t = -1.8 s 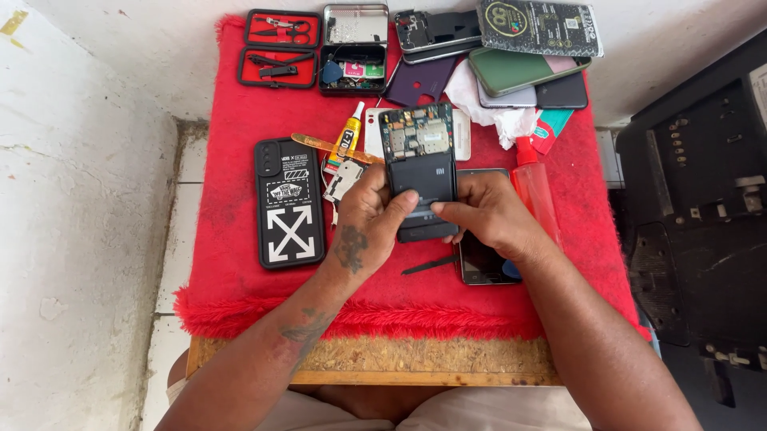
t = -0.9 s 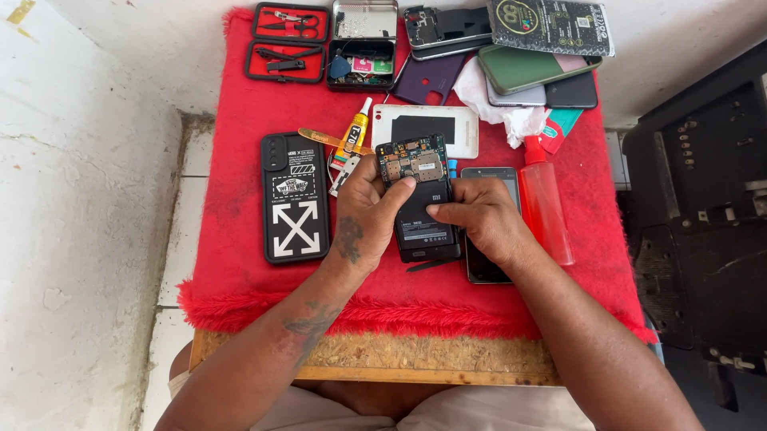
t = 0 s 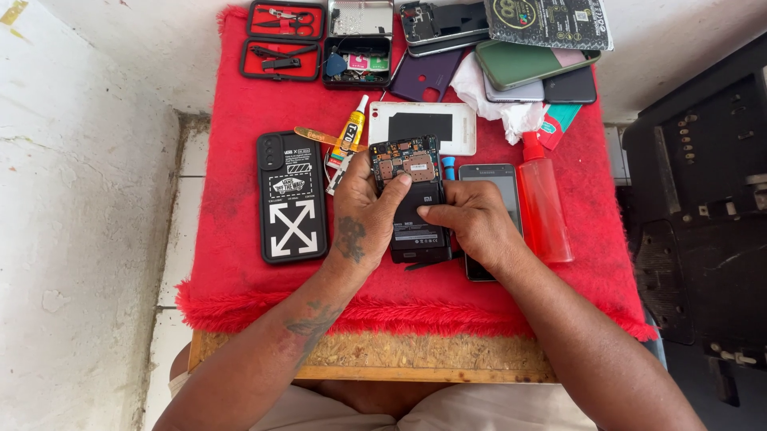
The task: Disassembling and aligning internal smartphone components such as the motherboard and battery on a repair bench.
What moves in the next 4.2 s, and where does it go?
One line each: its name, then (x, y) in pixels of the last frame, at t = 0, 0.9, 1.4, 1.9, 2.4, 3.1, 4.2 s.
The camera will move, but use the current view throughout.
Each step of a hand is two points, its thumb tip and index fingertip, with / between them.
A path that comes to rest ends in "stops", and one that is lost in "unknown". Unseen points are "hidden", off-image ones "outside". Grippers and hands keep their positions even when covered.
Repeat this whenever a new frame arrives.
right hand: (428, 213)/(428, 215) (417, 214)/(416, 217) stops

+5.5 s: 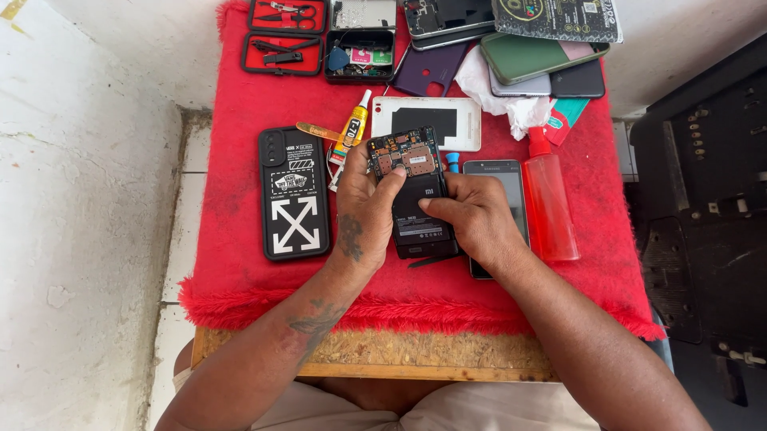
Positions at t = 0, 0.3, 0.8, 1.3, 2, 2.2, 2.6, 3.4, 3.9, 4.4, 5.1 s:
left hand: (400, 166)/(391, 140) (399, 170)/(390, 144) (400, 173)/(389, 147) (399, 175)/(387, 146) (396, 182)/(384, 134) (399, 187)/(386, 133) (399, 190)/(384, 135) (404, 181)/(387, 134) (403, 177)/(388, 134) (399, 172)/(382, 133) (401, 177)/(384, 125)

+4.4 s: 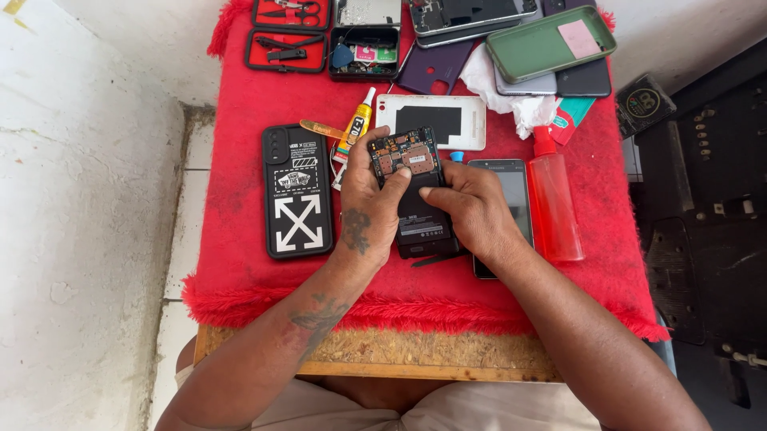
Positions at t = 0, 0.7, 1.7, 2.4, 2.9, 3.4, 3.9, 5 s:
opened black smartphone with battery: (415, 193) (419, 195) (420, 199) (431, 195) (431, 194) (433, 194) (433, 194) (431, 186)
left hand: (403, 170)/(387, 131) (405, 176)/(388, 123) (408, 182)/(390, 126) (423, 179)/(428, 165) (422, 177)/(425, 156) (423, 174)/(423, 154) (426, 175)/(424, 153) (420, 175)/(419, 140)
right hand: (424, 193)/(414, 194) (430, 194)/(422, 194) (426, 190)/(420, 197) (440, 182)/(432, 178) (451, 182)/(458, 152) (446, 183)/(439, 168) (448, 186)/(441, 175) (446, 186)/(440, 179)

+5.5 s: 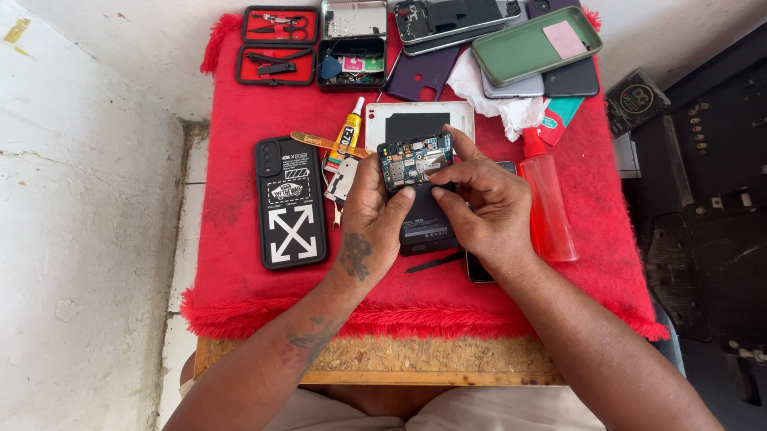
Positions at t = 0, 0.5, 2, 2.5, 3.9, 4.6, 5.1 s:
opened black smartphone with battery: (419, 194) (420, 200) (410, 214) (410, 214) stops
left hand: (411, 183)/(405, 146) (403, 184)/(399, 149) (396, 181)/(379, 136) (397, 184)/(384, 137) stops
right hand: (439, 189)/(433, 178) (438, 184)/(451, 132) (421, 195)/(415, 173) (423, 195)/(417, 171) (421, 193)/(413, 168) stops

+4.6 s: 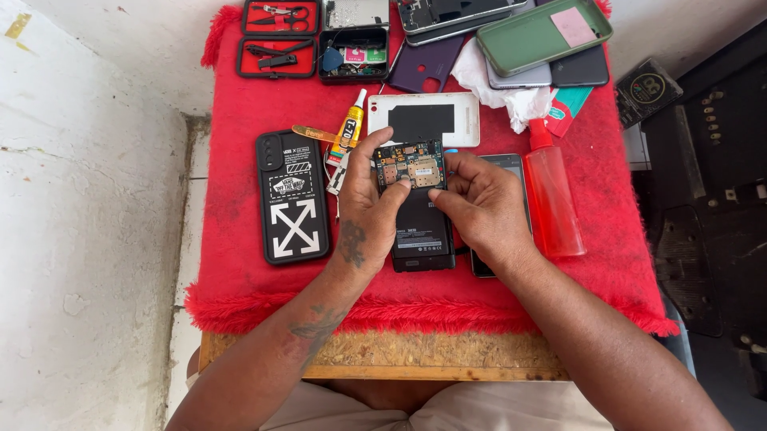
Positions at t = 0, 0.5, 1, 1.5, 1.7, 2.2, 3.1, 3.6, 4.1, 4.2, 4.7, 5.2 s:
opened black smartphone with battery: (416, 205) (418, 205) (426, 206) (427, 207) (427, 208) (427, 210) (425, 208) (417, 204) (432, 187) (428, 185) (418, 179) (384, 169)
left hand: (402, 182)/(389, 127) (404, 186)/(389, 126) (413, 192)/(401, 133) (414, 191)/(403, 136) (416, 191)/(403, 136) (415, 193)/(403, 137) (414, 190)/(404, 134) (407, 182)/(393, 131) (426, 184)/(418, 157) (424, 181)/(418, 159) (411, 160)/(406, 153) (364, 146)/(362, 147)
right hand: (420, 189)/(411, 161) (424, 187)/(414, 162) (427, 181)/(423, 159) (426, 183)/(423, 158) (431, 184)/(422, 158) (430, 189)/(420, 163) (428, 185)/(422, 160) (422, 194)/(413, 152) (442, 174)/(440, 133) (442, 176)/(437, 135) (436, 177)/(432, 158) (509, 132)/(497, 120)

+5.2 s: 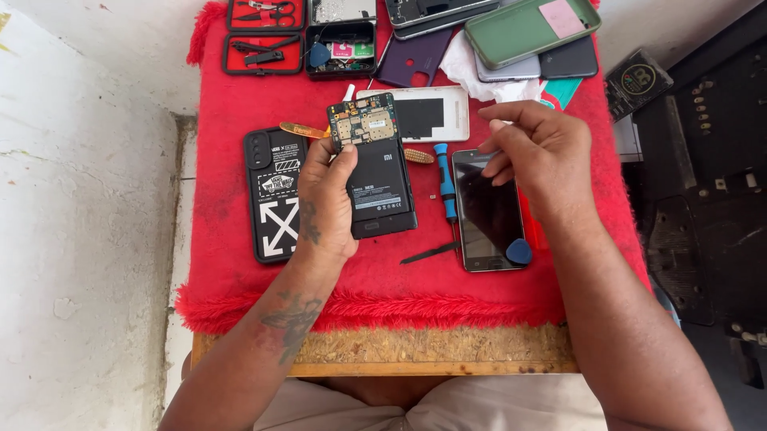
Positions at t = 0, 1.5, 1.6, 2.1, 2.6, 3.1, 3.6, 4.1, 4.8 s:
opened black smartphone with battery: (373, 165) (326, 146) (331, 150) (314, 142) (309, 139) (393, 176) (418, 200) (421, 198) (426, 197)
black and silver motherboard cover plate: hidden hidden hidden hidden (369, 163) (420, 151) (419, 150) (419, 153) (414, 158)
left hand: (352, 142)/(351, 143) (303, 127)/(294, 106) (306, 131)/(298, 109) (295, 123)/(286, 101) (283, 123)/(273, 100) (372, 159)/(371, 136) (403, 181)/(405, 152) (408, 180)/(411, 151) (409, 172)/(414, 152)
right hand: (498, 125)/(485, 114) (391, 185)/(370, 174) (378, 194)/(359, 174) (355, 187)/(356, 175) (400, 167)/(390, 150) (442, 146)/(423, 113) (443, 143)/(430, 114) (440, 146)/(430, 120) (429, 151)/(420, 125)

